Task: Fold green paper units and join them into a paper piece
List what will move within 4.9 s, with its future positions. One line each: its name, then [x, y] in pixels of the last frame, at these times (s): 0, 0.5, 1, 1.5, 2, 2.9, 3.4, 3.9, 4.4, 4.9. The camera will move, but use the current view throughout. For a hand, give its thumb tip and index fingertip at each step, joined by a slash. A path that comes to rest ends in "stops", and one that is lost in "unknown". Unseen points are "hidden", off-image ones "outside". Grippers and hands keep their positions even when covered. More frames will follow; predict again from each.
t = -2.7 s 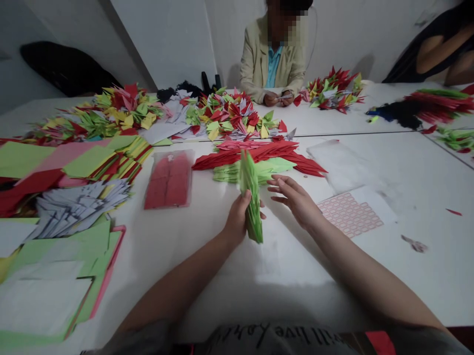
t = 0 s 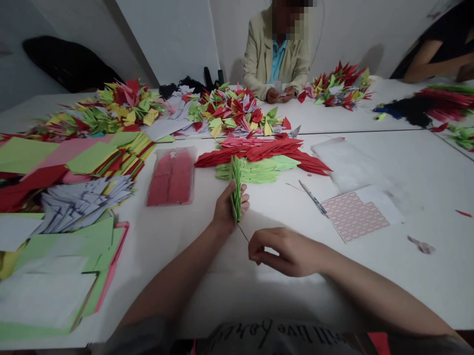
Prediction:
bundle of folded green paper units: [236, 190] [233, 193] [255, 199] [262, 198] [268, 197] [260, 217] [261, 212] [262, 200] [268, 197] [311, 229]
thin dark thread: [244, 234] [247, 245] hidden hidden hidden hidden hidden hidden hidden hidden
left hand: [234, 180]/[241, 184] [233, 180]/[237, 185] [255, 201]/[252, 183] [261, 195]/[258, 181] [263, 202]/[262, 204] [253, 231]/[255, 209] [250, 219]/[255, 209] [253, 213]/[254, 189] [259, 213]/[261, 191] [247, 249]/[268, 243]
right hand: [257, 260]/[255, 264] [262, 274]/[258, 282] [270, 211]/[268, 211] [279, 195]/[283, 179] [279, 196]/[278, 191] [270, 232]/[264, 200] [276, 214]/[266, 201] [274, 213]/[268, 188] [277, 208]/[273, 184] [327, 241]/[316, 211]

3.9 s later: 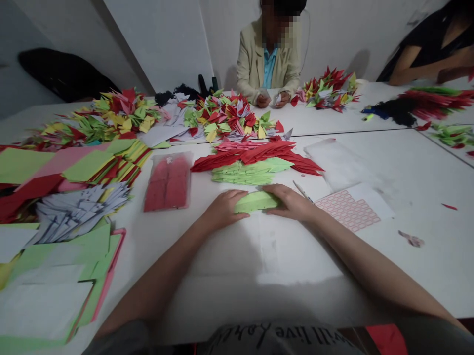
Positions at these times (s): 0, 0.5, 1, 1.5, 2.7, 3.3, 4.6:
bundle of folded green paper units: [257, 202] [263, 198] [301, 224] [288, 225] [250, 225] [253, 225] [240, 212]
clear plastic bag: [243, 254] [243, 254] [243, 254] [253, 242] [251, 241] [258, 243] [259, 242]
left hand: [249, 215]/[249, 192] [254, 215]/[255, 193] [244, 250]/[264, 243] [255, 243]/[259, 247] [236, 243]/[220, 214] [254, 245]/[239, 212] [254, 269]/[248, 245]
right hand: [269, 214]/[263, 189] [271, 209]/[267, 186] [320, 239]/[308, 210] [305, 242]/[294, 210] [294, 240]/[287, 220] [292, 238]/[296, 235] [290, 236]/[287, 231]

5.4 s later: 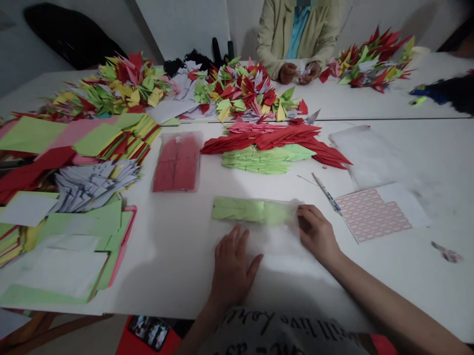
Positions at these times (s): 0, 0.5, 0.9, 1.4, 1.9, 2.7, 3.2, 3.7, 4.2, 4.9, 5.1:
left hand: [256, 254]/[248, 232] [238, 233]/[229, 219] [240, 234]/[237, 218] [239, 234]/[241, 220] [239, 234]/[241, 220] [240, 236]/[240, 221] [245, 238]/[244, 220] [245, 238]/[251, 219] [248, 241]/[254, 225] [261, 254]/[255, 226] [263, 256]/[255, 226]
right hand: [297, 224]/[294, 216] [295, 226]/[294, 205] [300, 219]/[298, 215] [301, 215]/[302, 223] [294, 210]/[297, 220] [268, 229]/[265, 229] [273, 228]/[268, 222] [312, 204]/[312, 207] [303, 214]/[297, 208] [306, 211]/[297, 210] [306, 208]/[297, 210]

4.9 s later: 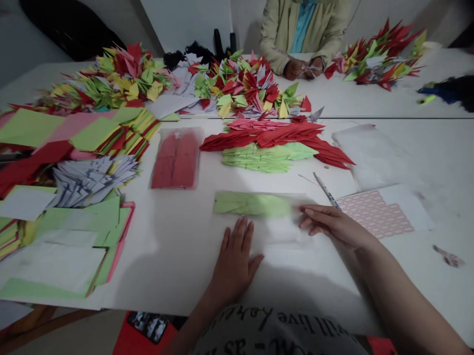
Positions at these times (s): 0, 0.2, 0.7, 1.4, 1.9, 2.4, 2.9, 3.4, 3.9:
left hand: [259, 254]/[254, 226] [262, 256]/[254, 226] [264, 258]/[255, 225] [247, 227]/[237, 204] [256, 232]/[256, 209] [253, 234]/[239, 213] [245, 228]/[227, 211] [241, 229]/[226, 217] [237, 232]/[226, 217]
right hand: [306, 212]/[297, 210] [306, 209]/[297, 211] [303, 210]/[295, 211] [295, 211]/[298, 217] [277, 229]/[276, 227] [267, 234]/[265, 219] [268, 238]/[265, 220] [268, 238]/[264, 219] [240, 230]/[231, 213]

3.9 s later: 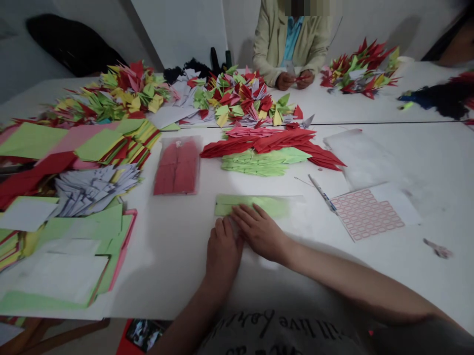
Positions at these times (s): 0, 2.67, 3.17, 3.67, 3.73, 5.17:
bundle of folded green paper units: [253, 206] [188, 176] [180, 173] [173, 186] stops
clear plastic bag: [259, 220] [202, 181] [193, 178] [187, 182] [187, 183] [188, 188]
left hand: [238, 233]/[228, 219] [175, 190]/[179, 191] [191, 191]/[179, 178] [219, 197]/[215, 182] [221, 197]/[215, 180] [261, 190]/[255, 172]

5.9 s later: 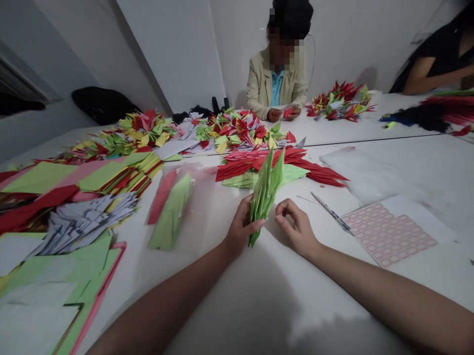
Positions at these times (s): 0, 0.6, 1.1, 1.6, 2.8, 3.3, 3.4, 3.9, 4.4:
bundle of folded green paper units: [264, 195] [277, 202] [272, 192] [256, 192] [254, 190] [291, 223] [290, 220] [286, 218] [270, 220]
thin dark thread: hidden hidden hidden [266, 208] [330, 248] hidden hidden hidden hidden
left hand: [264, 220]/[259, 197] [259, 218]/[265, 207] [263, 218]/[250, 196] [249, 206]/[245, 195] [255, 212]/[254, 203] [259, 244]/[280, 241] [260, 246]/[281, 238] [276, 253]/[273, 200] [251, 237]/[248, 207]
right hand: [275, 216]/[280, 218] [277, 220]/[278, 232] [275, 220]/[278, 216] [272, 219]/[273, 222] [344, 205]/[328, 214] unknown

